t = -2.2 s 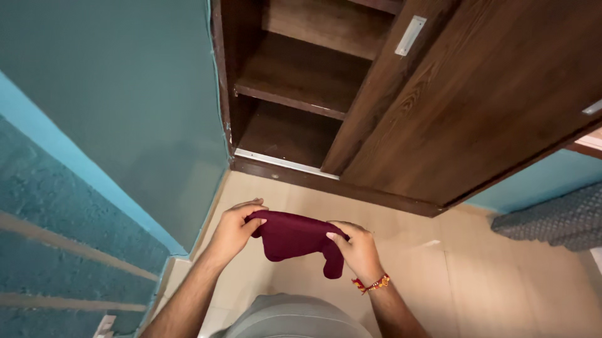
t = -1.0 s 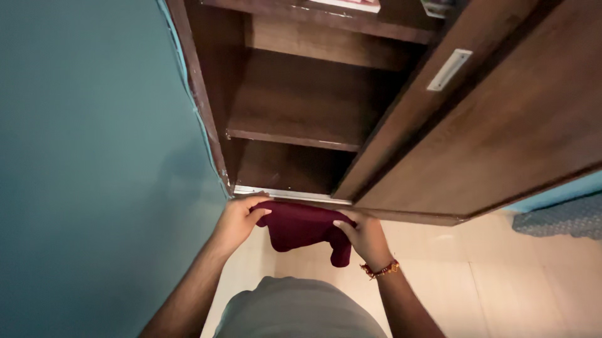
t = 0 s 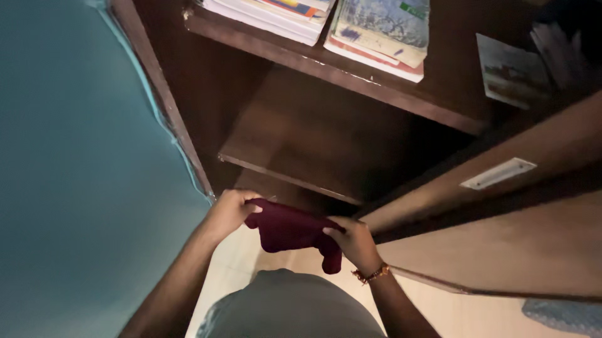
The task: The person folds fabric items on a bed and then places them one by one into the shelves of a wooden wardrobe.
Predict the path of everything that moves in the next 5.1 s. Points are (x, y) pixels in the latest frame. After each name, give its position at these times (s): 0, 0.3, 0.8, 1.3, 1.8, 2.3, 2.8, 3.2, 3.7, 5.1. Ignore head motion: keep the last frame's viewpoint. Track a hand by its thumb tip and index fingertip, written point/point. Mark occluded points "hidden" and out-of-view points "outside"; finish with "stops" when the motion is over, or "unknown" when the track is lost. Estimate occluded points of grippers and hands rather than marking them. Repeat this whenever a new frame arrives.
maroon folded cloth: (292, 228) (289, 212) (288, 141) (273, 136) (273, 140) (273, 140) (273, 140) (273, 140) (273, 140) hidden
left hand: (259, 209)/(266, 204) (255, 193)/(262, 187) (255, 115)/(262, 109) (233, 142)/(239, 134) (252, 124)/(252, 117) (297, 130)/(302, 120) (332, 179)/(344, 168) (363, 224)/(380, 209) (426, 337)/(450, 322) outside
right hand: (325, 230)/(326, 217) (321, 210)/(325, 200) (317, 134)/(324, 125) (294, 171)/(295, 162) (325, 173)/(335, 169) (363, 210)/(388, 201) (398, 301)/(434, 308) outside outside outside

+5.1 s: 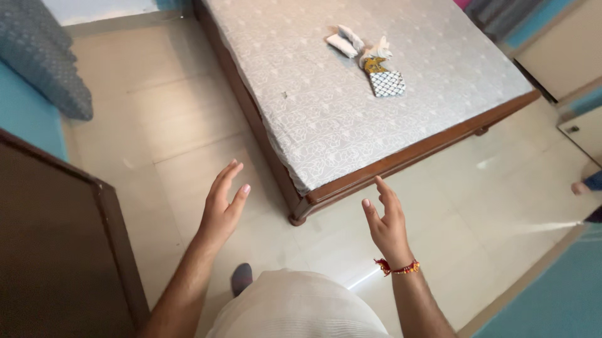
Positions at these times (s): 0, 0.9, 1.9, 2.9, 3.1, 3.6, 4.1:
left hand: (246, 187)/(240, 165) (202, 120)/(201, 101) (190, 41)/(186, 27) outside outside outside outside
right hand: (365, 200)/(377, 178) (319, 132)/(329, 114) (291, 36)/(299, 18) outside outside (328, 4)/outside (354, 19)/(369, 22)

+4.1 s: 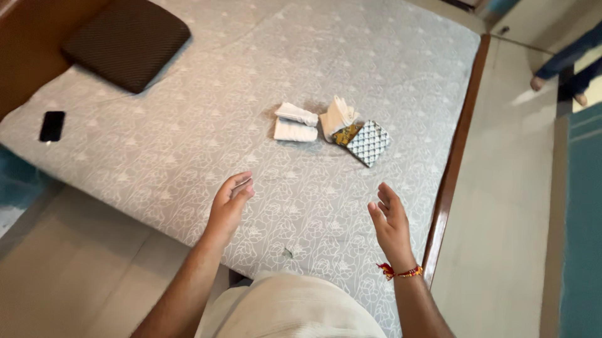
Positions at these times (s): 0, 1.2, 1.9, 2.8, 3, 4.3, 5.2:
white folded cloth: (295, 132) (295, 132) (296, 133) (310, 132) (317, 129) (322, 174) (337, 208)
left hand: (248, 188)/(250, 175) (276, 136)/(277, 136) (280, 140)/(281, 138) (291, 145)/(292, 138) (292, 137)/(293, 129) (290, 167)/(309, 149) (308, 193)/(329, 179)
right hand: (371, 204)/(383, 185) (306, 146)/(314, 140) (302, 142)/(311, 139) (312, 171)/(324, 148) (317, 172)/(331, 145) (340, 194)/(357, 178) (352, 232)/(374, 219)

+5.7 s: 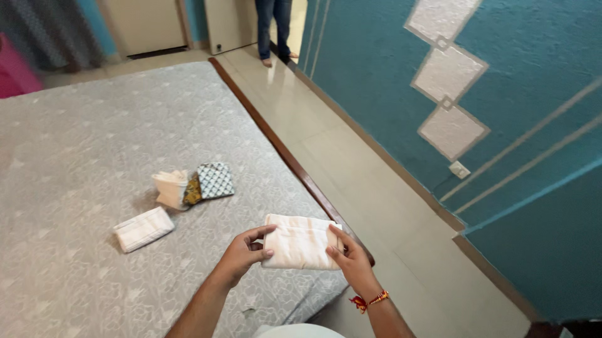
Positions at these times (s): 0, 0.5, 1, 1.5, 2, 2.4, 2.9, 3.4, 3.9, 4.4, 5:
white folded cloth: (301, 242) (378, 254) (441, 270) (486, 276) (519, 249) (535, 246) (592, 247) outside outside outside outside
left hand: (271, 254)/(274, 229) (350, 261)/(352, 237) (411, 271)/(415, 246) (452, 267)/(460, 248) (486, 236)/(499, 224) (501, 232)/(514, 223) (558, 236)/(569, 224) outside outside outside outside
right hand: (327, 248)/(330, 227) (404, 268)/(407, 242) (469, 289)/(474, 266) (516, 298)/(522, 281) (544, 271)/(554, 262) (557, 268)/(568, 260) outside outside outside outside outside

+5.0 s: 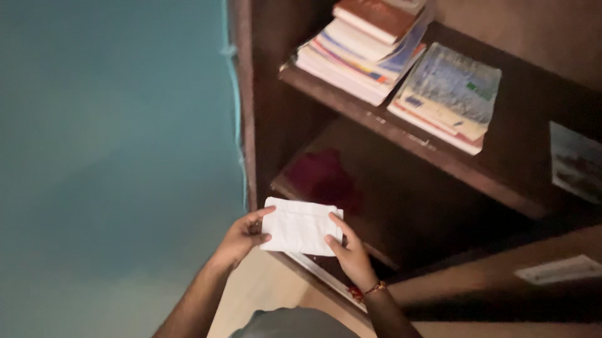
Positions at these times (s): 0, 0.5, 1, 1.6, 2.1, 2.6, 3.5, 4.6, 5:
white folded cloth: (301, 226) (336, 187) (340, 173) (335, 172) (335, 174) (333, 169) (333, 169) hidden hidden
left hand: (270, 238)/(274, 210) (305, 191)/(314, 169) (315, 177)/(324, 159) (309, 170)/(323, 158) (314, 169)/(325, 160) (344, 167)/(354, 154) (440, 324)/(455, 318) outside outside
right hand: (327, 237)/(330, 216) (356, 209)/(363, 187) (356, 190)/(361, 180) (348, 196)/(353, 180) (346, 199)/(356, 183) (381, 217)/(398, 204) outside unknown

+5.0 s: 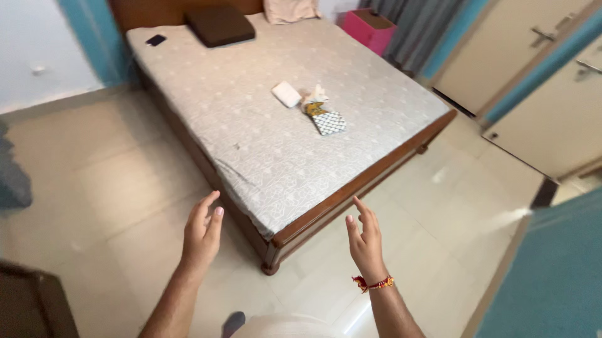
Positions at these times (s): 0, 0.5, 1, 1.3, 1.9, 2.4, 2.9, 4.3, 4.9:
left hand: (218, 209)/(217, 192) (248, 174)/(253, 162) (324, 175)/(331, 165) (385, 177)/(389, 166) (435, 183)/(437, 173) (454, 158)/(457, 150) (441, 125)/(444, 119) (428, 110)/(422, 104) (379, 85)/(371, 81)
right hand: (349, 215)/(354, 199) (360, 215)/(370, 200) (419, 237)/(432, 226) (473, 243)/(485, 233) (538, 254)/(549, 245) (544, 226)/(555, 221) (525, 181)/(537, 178) (510, 120)/(514, 113) (454, 84)/(455, 77)

